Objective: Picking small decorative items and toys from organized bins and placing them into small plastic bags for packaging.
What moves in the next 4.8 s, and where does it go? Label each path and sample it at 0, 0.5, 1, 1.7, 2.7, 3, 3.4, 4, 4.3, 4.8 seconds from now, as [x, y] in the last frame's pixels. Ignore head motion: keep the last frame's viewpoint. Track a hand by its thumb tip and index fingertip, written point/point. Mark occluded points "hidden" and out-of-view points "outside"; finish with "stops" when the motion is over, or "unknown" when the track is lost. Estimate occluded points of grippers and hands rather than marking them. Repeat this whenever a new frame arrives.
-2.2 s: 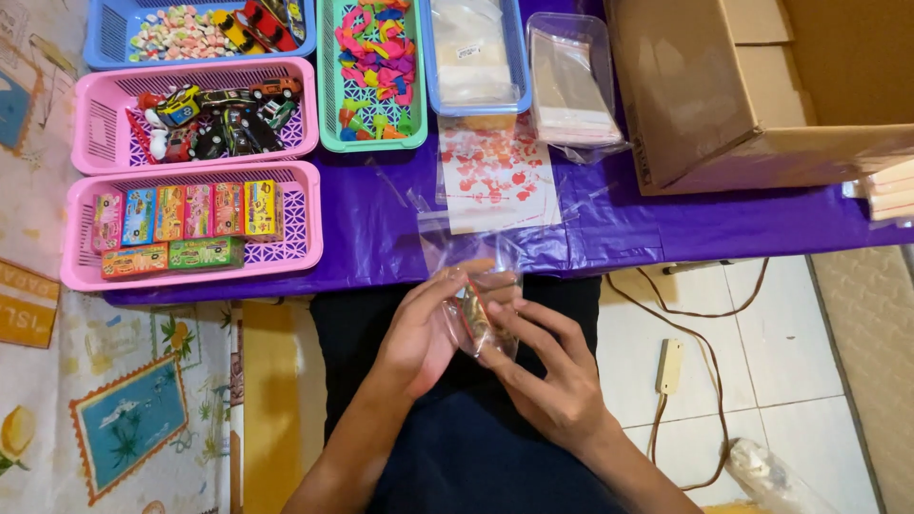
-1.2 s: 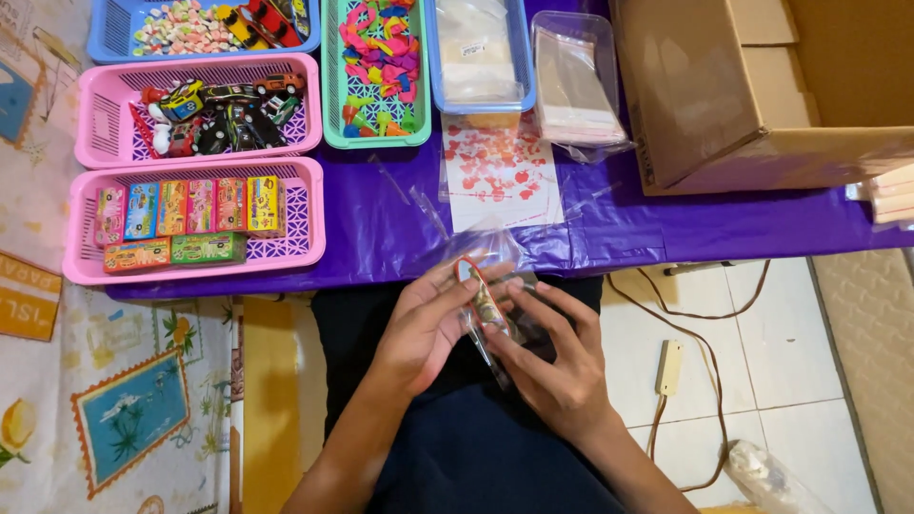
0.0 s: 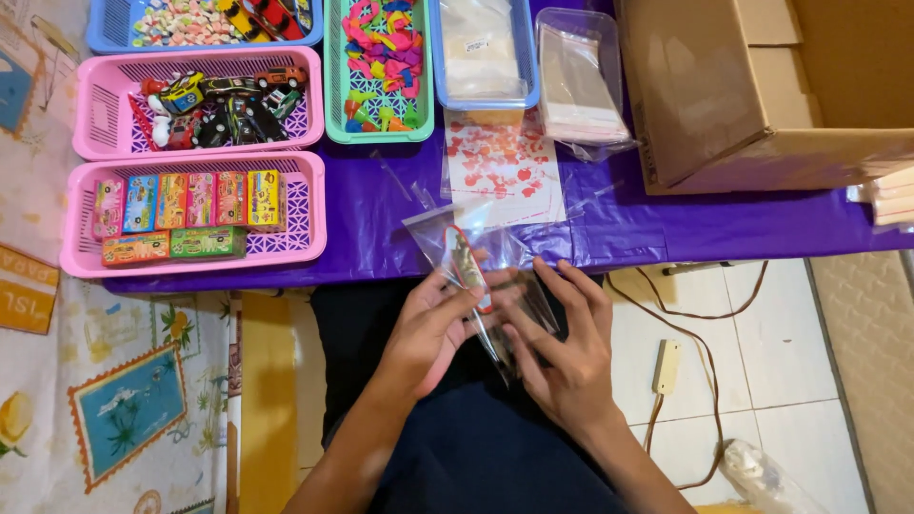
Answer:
clear plastic bag with white header: [477, 286] [454, 252] [468, 251] [540, 270] [487, 299] [494, 268] [490, 260] [523, 260] [512, 259] [510, 271]
red-edged toy skateboard: [467, 268] [441, 249] [446, 259] [537, 288] [499, 323] [500, 300] [485, 298] [508, 298] [504, 299] [511, 307]
left hand: [483, 286]/[486, 256] [464, 275]/[454, 230] [454, 272]/[448, 233] [493, 294]/[451, 187] [448, 258]/[455, 249] [447, 267]/[450, 247] [448, 250]/[456, 240] [505, 329]/[501, 267] [504, 323]/[495, 294] [503, 331]/[491, 266]
right hand: [511, 320]/[499, 300] [499, 349]/[506, 307] [529, 306]/[535, 302] [578, 276]/[556, 224] [545, 265]/[541, 255] [544, 270]/[541, 259] [544, 270]/[534, 260] [573, 222]/[559, 232] [583, 224]/[572, 216] [560, 238]/[558, 225]

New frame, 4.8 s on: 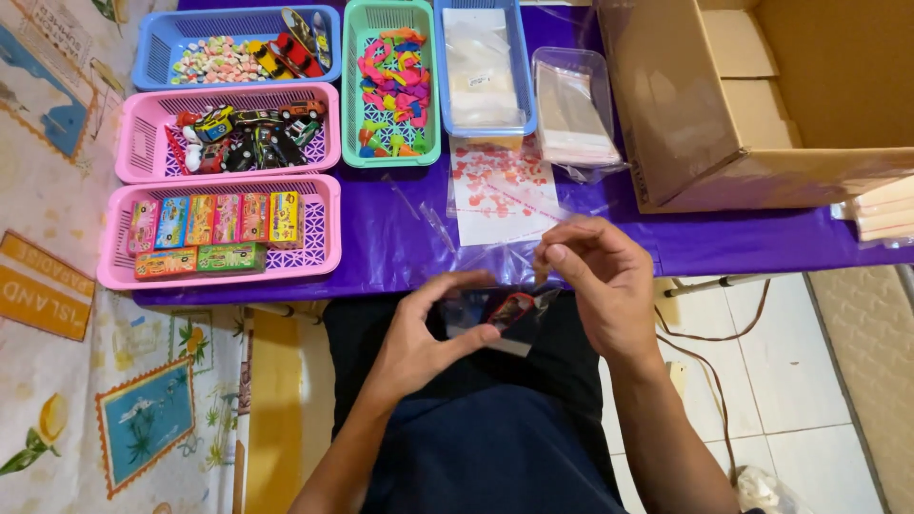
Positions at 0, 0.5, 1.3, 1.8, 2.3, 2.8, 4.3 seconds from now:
clear plastic bag with white header: [507, 278] [500, 273] [492, 285] [493, 280] [465, 248] [451, 256] [507, 268]
red-edged toy skateboard: [508, 311] [497, 311] [495, 325] [494, 312] [467, 275] [464, 283] hidden
left hand: [502, 334]/[490, 275] [476, 268]/[482, 262] [455, 263]/[467, 249] [448, 252]/[457, 245] [432, 218]/[440, 216] [431, 222]/[440, 220] [513, 287]/[513, 283]
right hand: [552, 246]/[550, 235] [543, 259]/[537, 246] [543, 255]/[535, 245] [535, 250]/[531, 238] [505, 229]/[502, 205] [483, 271]/[479, 254] [516, 298]/[524, 287]

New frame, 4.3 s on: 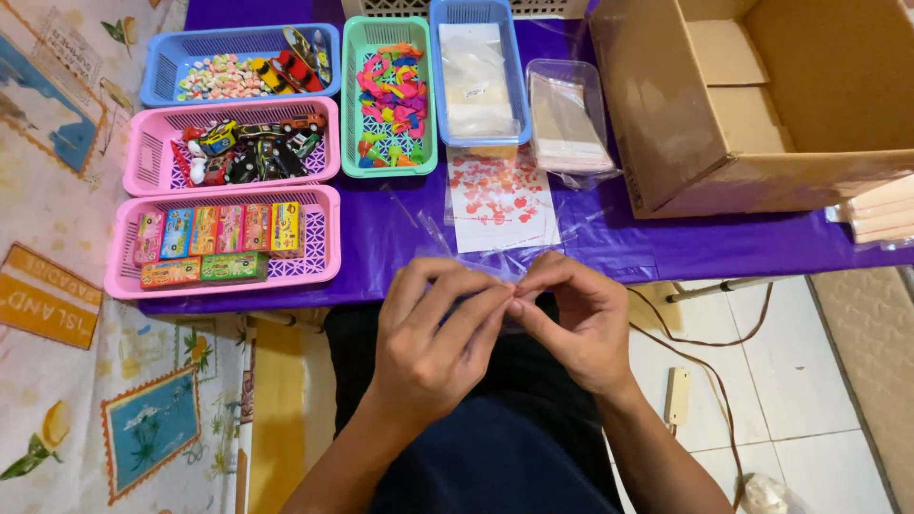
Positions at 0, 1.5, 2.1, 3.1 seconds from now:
clear plastic bag with white header: [500, 274] [499, 357] [488, 349] [495, 287]
left hand: [505, 292]/[505, 288] [490, 311]/[486, 319] [484, 303]/[478, 320] [373, 235]/[385, 248]
right hand: [510, 303]/[518, 293] [516, 329]/[499, 315] [517, 318]/[503, 317] [548, 272]/[537, 270]

